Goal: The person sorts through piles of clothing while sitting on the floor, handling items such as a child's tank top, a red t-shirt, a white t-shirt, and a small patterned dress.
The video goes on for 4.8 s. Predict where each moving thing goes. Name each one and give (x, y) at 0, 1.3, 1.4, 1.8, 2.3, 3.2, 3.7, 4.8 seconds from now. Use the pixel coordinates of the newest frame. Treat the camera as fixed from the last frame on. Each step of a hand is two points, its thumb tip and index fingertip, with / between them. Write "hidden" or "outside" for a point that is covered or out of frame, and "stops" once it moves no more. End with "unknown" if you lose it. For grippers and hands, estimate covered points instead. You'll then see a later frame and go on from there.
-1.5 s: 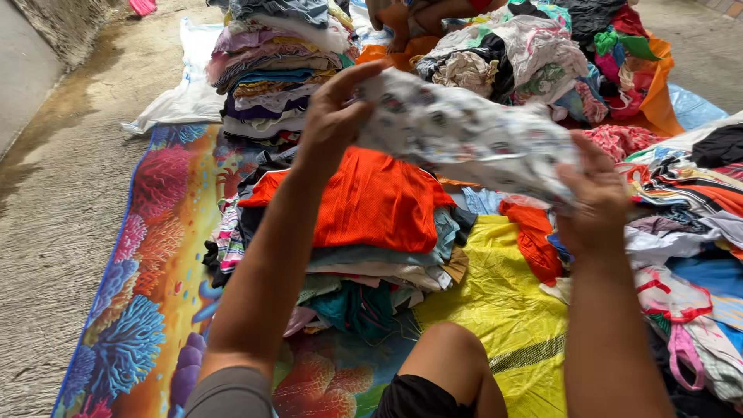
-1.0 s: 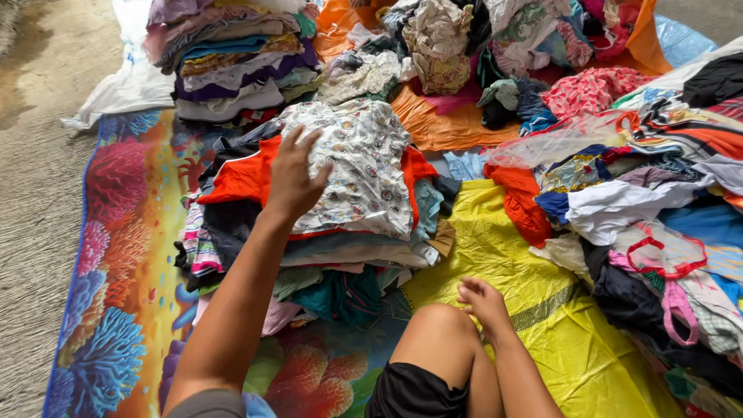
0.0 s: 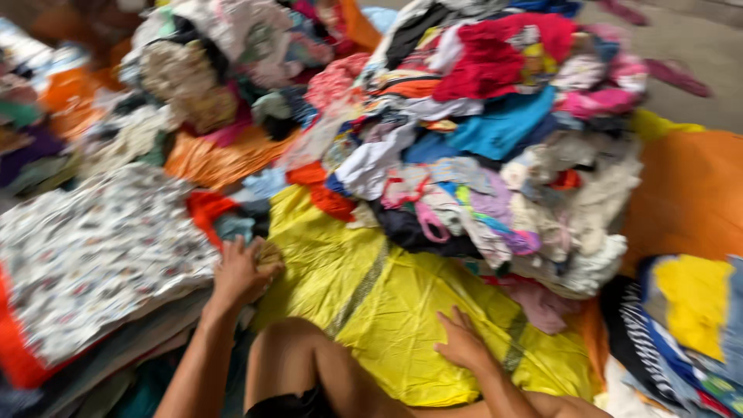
left hand: (281, 267)/(262, 240) (413, 353)/(414, 338) (413, 353)/(416, 336) (413, 351)/(416, 337) (411, 349)/(414, 339) (413, 350)/(412, 338) stops

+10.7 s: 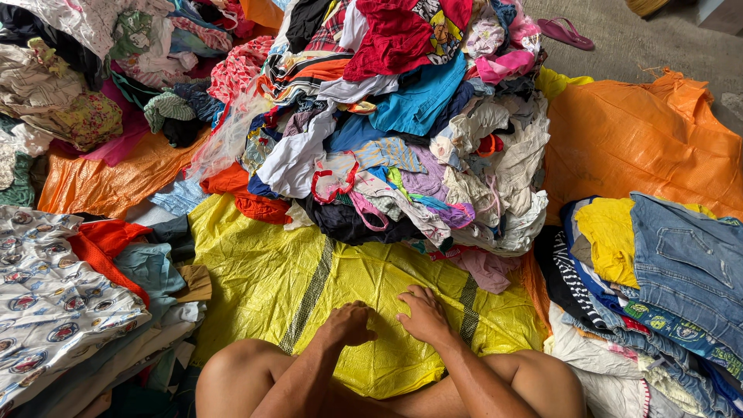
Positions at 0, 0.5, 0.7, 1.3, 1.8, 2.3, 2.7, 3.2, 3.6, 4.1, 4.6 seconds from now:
orange tank top with striped band: (313, 69) (313, 69) (313, 69) (313, 69) (313, 69) (312, 81) (392, 168) (388, 162) (390, 181) (362, 286) (401, 293)
red Dog Man t-shirt: (409, 33) (409, 33) (409, 33) (409, 33) (409, 33) (406, 35) (448, 100) (468, 139) stops
white t-shirt: (354, 26) (354, 26) (354, 26) (354, 26) (354, 26) (359, 63) (397, 116) (406, 118) stops
left hand: (376, 337)/(373, 324) (375, 336)/(376, 323) (375, 337)/(374, 321) (378, 312)/(377, 281) (386, 306)/(384, 288) (377, 304)/(380, 287) (368, 302)/(376, 276) (381, 312)/(375, 273) (380, 305)/(377, 290) (355, 262)/(369, 266) (373, 279)/(370, 284)
right hand: (397, 316)/(399, 296) (397, 316)/(399, 296) (397, 316)/(399, 297) (368, 193)/(359, 175) (347, 101)/(352, 53) (383, 118)/(381, 106) (456, 190)/(451, 179) (451, 186)/(444, 171) (394, 210)/(394, 213) (375, 322)/(377, 317) (467, 293)/(456, 280)

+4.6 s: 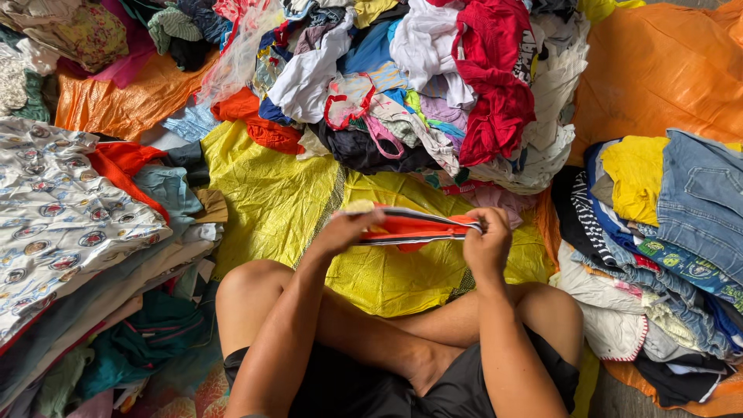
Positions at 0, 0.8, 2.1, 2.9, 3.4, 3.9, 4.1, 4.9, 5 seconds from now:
orange tank top with striped band: (412, 228) (431, 231) (385, 239) (387, 235) (382, 240) (399, 253) (385, 252) (419, 252) (418, 251)
left hand: (385, 211)/(381, 218) (364, 229)/(352, 215) (332, 266)/(353, 225) (342, 241)/(349, 238) (320, 195)/(326, 196) (357, 208)/(361, 212) (373, 215)/(376, 217) (400, 266)/(407, 255) (425, 274)/(427, 270)
right hand: (479, 232)/(469, 219) (520, 231)/(512, 215) (420, 271)/(420, 245) (407, 277)/(414, 260) (438, 233)/(433, 233) (438, 258)/(436, 246) (400, 263)/(400, 241) (439, 229)/(435, 225) (437, 231)/(431, 223)

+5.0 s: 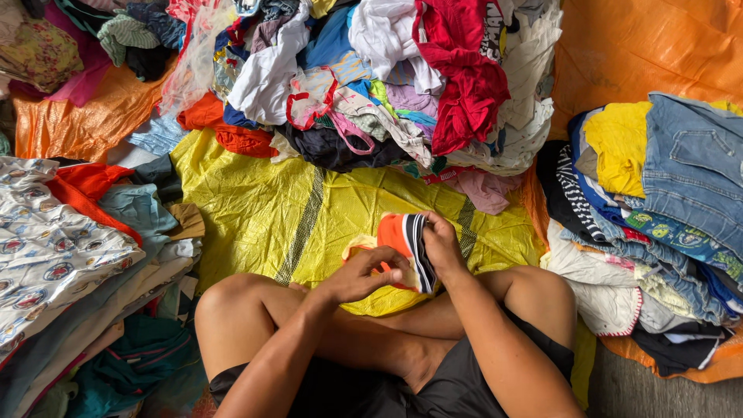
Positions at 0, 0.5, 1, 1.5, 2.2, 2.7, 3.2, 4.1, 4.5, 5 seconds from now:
orange tank top with striped band: (398, 250) (377, 229) (374, 226) outside outside outside outside outside stops
red Dog Man t-shirt: (462, 73) (462, 73) (462, 73) (462, 73) (462, 73) (462, 73) (462, 73) (453, 59) (442, 44) (372, 186)
left hand: (404, 274)/(408, 269) (390, 260)/(384, 234) (288, 243)/(293, 235) outside outside outside outside (447, 61)/(422, 71) outside (402, 85)/(436, 28)
right hand: (417, 227)/(410, 219) (384, 258)/(373, 224) (436, 197)/(428, 184) outside outside (8, 327)/outside (371, 259)/(367, 239) (390, 265)/(392, 237) (393, 253)/(391, 231) (383, 134)/(414, 44)

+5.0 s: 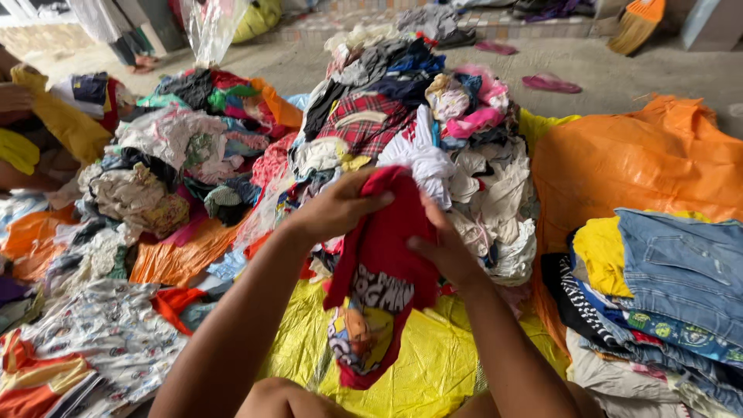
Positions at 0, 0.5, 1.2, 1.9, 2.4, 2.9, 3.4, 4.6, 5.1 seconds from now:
red Dog Man t-shirt: (381, 273) (397, 251) (408, 242) (403, 232) (414, 240) (416, 248) (418, 256) (418, 266) (418, 268)
left hand: (393, 210)/(409, 182) (327, 207)/(328, 201) (344, 211)/(337, 183) (340, 277)/(341, 280) (335, 281)/(337, 288) (334, 278)/(332, 279) (333, 279)/(331, 281) (333, 277)/(336, 277) (330, 274)/(333, 276)
right hand: (389, 241)/(406, 188) (459, 229)/(462, 218) (476, 176)/(501, 142) (442, 278)/(446, 273) (485, 280)/(488, 273) (500, 269)/(497, 266) (504, 270)/(502, 265) (506, 269)/(504, 265) (499, 266)/(500, 266)

